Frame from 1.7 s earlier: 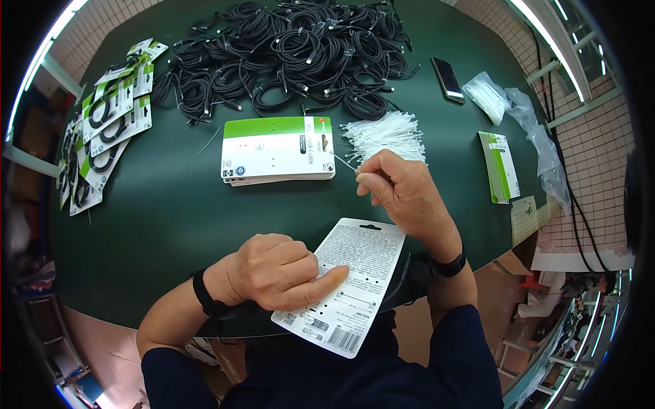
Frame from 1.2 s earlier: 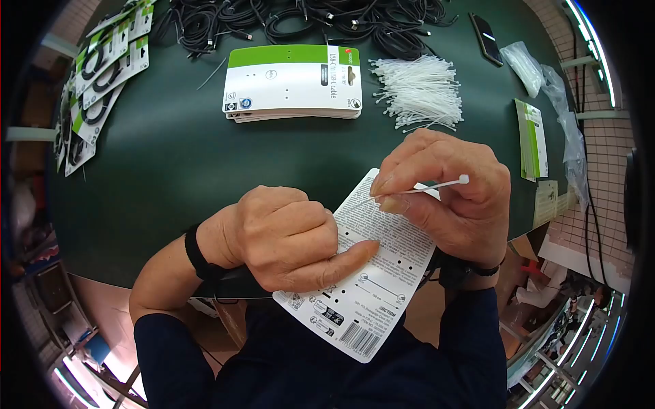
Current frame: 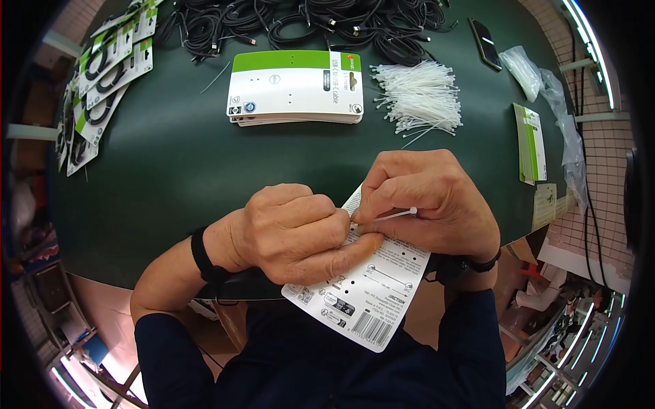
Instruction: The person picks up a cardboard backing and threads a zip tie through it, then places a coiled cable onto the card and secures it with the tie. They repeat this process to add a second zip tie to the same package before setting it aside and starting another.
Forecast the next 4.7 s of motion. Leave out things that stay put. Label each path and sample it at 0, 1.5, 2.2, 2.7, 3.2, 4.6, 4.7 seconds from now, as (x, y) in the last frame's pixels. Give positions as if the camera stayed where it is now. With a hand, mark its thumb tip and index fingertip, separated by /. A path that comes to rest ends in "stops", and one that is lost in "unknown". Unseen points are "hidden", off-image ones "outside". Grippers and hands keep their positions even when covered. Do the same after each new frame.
green and white cardboard backing card: (360, 274) (300, 43) (310, 53) (313, 62) (311, 55) (339, 71) (340, 71)
coiled black cable: hidden (299, 40) (314, 50) (325, 66) (324, 61) (341, 73) (343, 72)
white zip tie: (387, 216) (313, 131) (331, 174) (345, 199) (344, 202) (370, 97) (372, 107)
left hand: (345, 244)/(372, 233) (286, 59)/(283, 39) (288, 71)/(291, 51) (307, 84)/(299, 63) (303, 80)/(294, 58) (332, 92)/(327, 78) (332, 91)/(327, 75)
right hand: (370, 227)/(367, 221) (324, 152)/(315, 143) (327, 148)/(324, 147) (316, 161)/(325, 165) (307, 172)/(324, 176) (368, 114)/(362, 98) (368, 125)/(361, 111)

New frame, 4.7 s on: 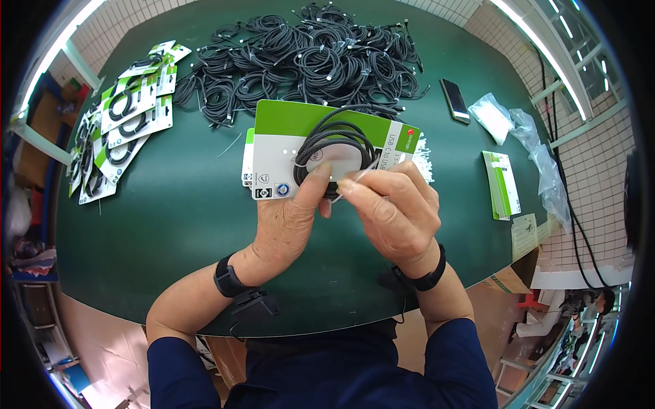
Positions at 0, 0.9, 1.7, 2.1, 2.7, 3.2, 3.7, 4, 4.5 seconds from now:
green and white cardboard backing card: (333, 151) (333, 152) (337, 155) (338, 155) (330, 144) (350, 173) (358, 179) (352, 234) (343, 177)
coiled black cable: (335, 152) (341, 160) (341, 160) (342, 157) (325, 150) (348, 179) (360, 190) (350, 189) (333, 187)
white zip tie: (355, 179) (341, 202) (335, 206) (337, 206) (320, 184) (338, 212) (343, 215) (361, 195) hidden
left hand: (327, 167)/(323, 154) (331, 172)/(325, 163) (332, 176)/(332, 173) (332, 178)/(332, 171) (316, 157)/(316, 146) (338, 181)/(333, 169) (349, 198)/(346, 187) (356, 230)/(348, 217) (338, 189)/(331, 176)
right hand: (353, 191)/(348, 183) (349, 211)/(346, 213) (345, 195)/(343, 191) (348, 196)/(343, 192) (439, 137)/(444, 122) (379, 175)/(356, 157) (369, 172)/(364, 153) (366, 165)/(372, 171) (388, 161)/(390, 159)

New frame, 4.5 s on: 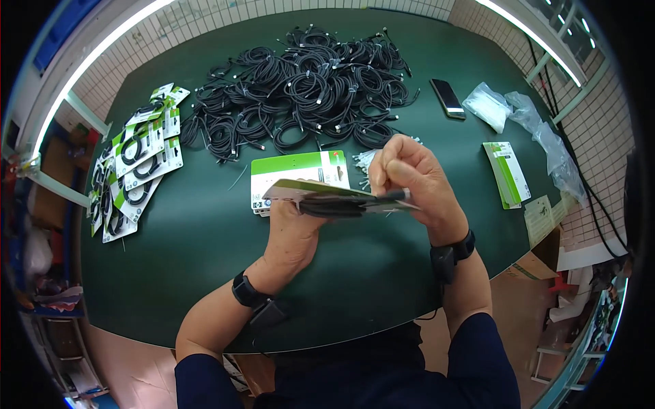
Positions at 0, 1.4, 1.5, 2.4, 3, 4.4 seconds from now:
green and white cardboard backing card: (341, 196) (325, 224) (327, 222) (330, 221) (330, 218) (333, 215)
coiled black cable: (334, 208) (324, 227) (326, 225) (330, 231) (328, 230) (316, 229)
left hand: (338, 209)/(331, 197) (313, 235)/(308, 211) (314, 236)/(311, 213) (304, 233)/(311, 226) (309, 229)/(313, 222) (304, 217)/(298, 210)
right hand: (378, 175)/(381, 174) (342, 217)/(343, 203) (344, 217)/(345, 204) (345, 227)/(346, 214) (342, 224)/(345, 212) (400, 176)/(396, 173)

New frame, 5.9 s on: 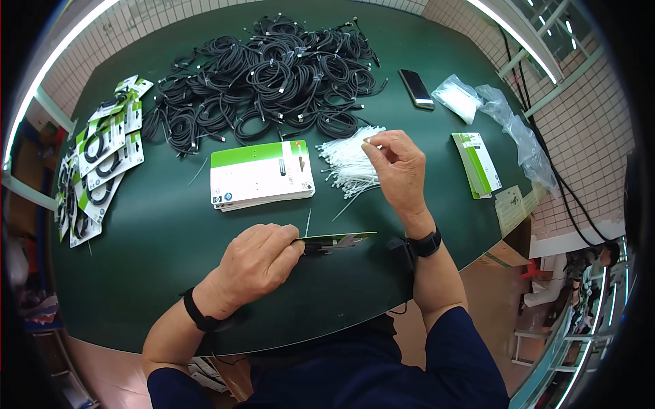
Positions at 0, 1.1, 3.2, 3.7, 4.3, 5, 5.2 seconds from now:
white zip tie: (308, 222) (313, 235) stops
white zip tie: (372, 144) (319, 213) stops
left hand: (294, 248)/(296, 245) (299, 255)/(301, 251) (300, 254)/(300, 250) (300, 255)/(301, 253) (298, 254)/(300, 251) (302, 263)/(300, 259) (301, 266)/(300, 260)
right hand: (366, 146)/(371, 143) (321, 182)/(320, 181) (310, 199)/(311, 197) (309, 201)/(311, 198) (311, 198)/(311, 196) (318, 193)/(321, 189) (316, 195)/(319, 190)

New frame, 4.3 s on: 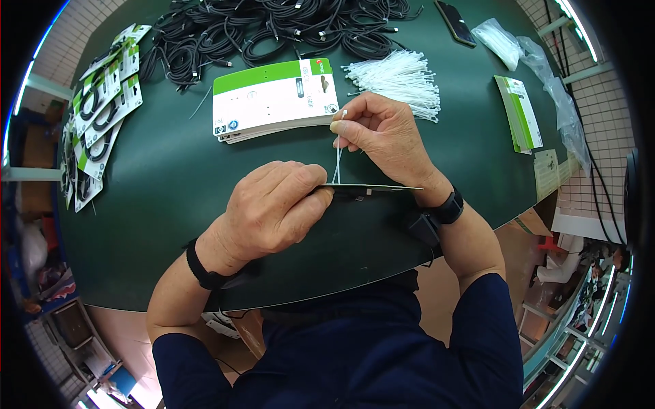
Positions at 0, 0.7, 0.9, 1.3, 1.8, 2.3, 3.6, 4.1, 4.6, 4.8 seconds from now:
green and white cardboard backing card: (353, 189) (354, 193) (354, 194) (354, 193) (356, 190) (354, 189) (321, 184) (316, 181) (294, 174) (291, 175)
coiled black cable: (345, 195) hidden hidden hidden (351, 196) (353, 197) (321, 187) (314, 183) (291, 175) (288, 173)
white zip tie: (334, 176) (334, 177) (334, 176) (334, 176) hidden hidden (337, 202) (335, 199) (312, 192) (308, 189)
white zip tie: (339, 146) (344, 144) (342, 146) (342, 145) (336, 200) (349, 204) (314, 137) (308, 132) (281, 127) (285, 129)
left hand: (317, 194)/(319, 192) (321, 206)/(319, 202) (320, 210)/(319, 203) (321, 209)/(320, 202) (318, 199)/(319, 196) (323, 194)/(323, 195) (301, 171)/(304, 157) (297, 163)/(304, 147) (278, 150)/(277, 139) (277, 150)/(276, 138)
right hand: (335, 126)/(335, 124) (343, 120)/(347, 115) (341, 123)/(345, 117) (341, 121)/(345, 116) (336, 169)/(337, 164) (335, 168)/(330, 171) (332, 161)/(312, 137) (310, 136)/(313, 131) (286, 132)/(280, 123) (300, 140)/(279, 126)

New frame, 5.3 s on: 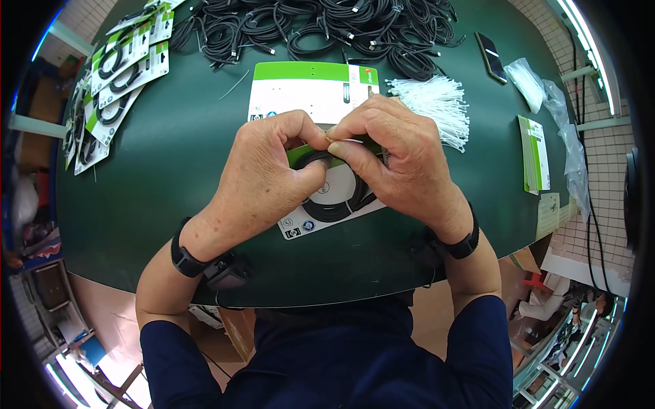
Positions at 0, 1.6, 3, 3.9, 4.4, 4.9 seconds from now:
green and white cardboard backing card: (335, 186) (346, 203) (350, 200) (346, 202) (346, 204) hidden
coiled black cable: (331, 186) (345, 204) (346, 203) (343, 207) (343, 207) hidden
white zip tie: (349, 208) (357, 224) (356, 226) (354, 230) (354, 229) hidden
white zip tie: (343, 140) (349, 145) (365, 179) stops
left hand: (318, 162)/(322, 148) (332, 184)/(336, 171) (331, 185)/(343, 171) stops
right hand: (342, 150)/(340, 137) (349, 125)/(353, 125) (370, 199)/(368, 196) (367, 197)/(376, 205) (366, 194)/(373, 200) (363, 194)/(368, 200)

